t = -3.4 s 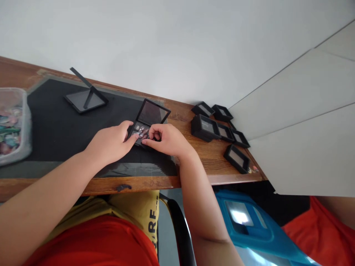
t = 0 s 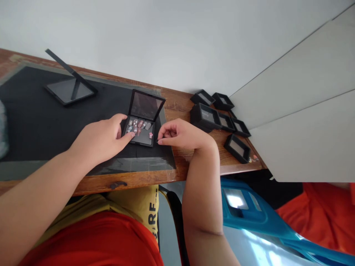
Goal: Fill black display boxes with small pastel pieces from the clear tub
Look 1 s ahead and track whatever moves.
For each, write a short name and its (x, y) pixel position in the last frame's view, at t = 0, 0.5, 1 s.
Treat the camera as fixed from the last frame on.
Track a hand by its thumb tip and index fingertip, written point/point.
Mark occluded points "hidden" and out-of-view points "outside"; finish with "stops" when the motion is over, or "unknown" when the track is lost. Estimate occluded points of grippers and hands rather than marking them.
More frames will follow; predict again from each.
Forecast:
small grey-blue piece: (158, 141) (146, 133) (141, 136)
right hand: (157, 142)/(159, 142) (146, 132)/(147, 136) (143, 138)/(144, 137)

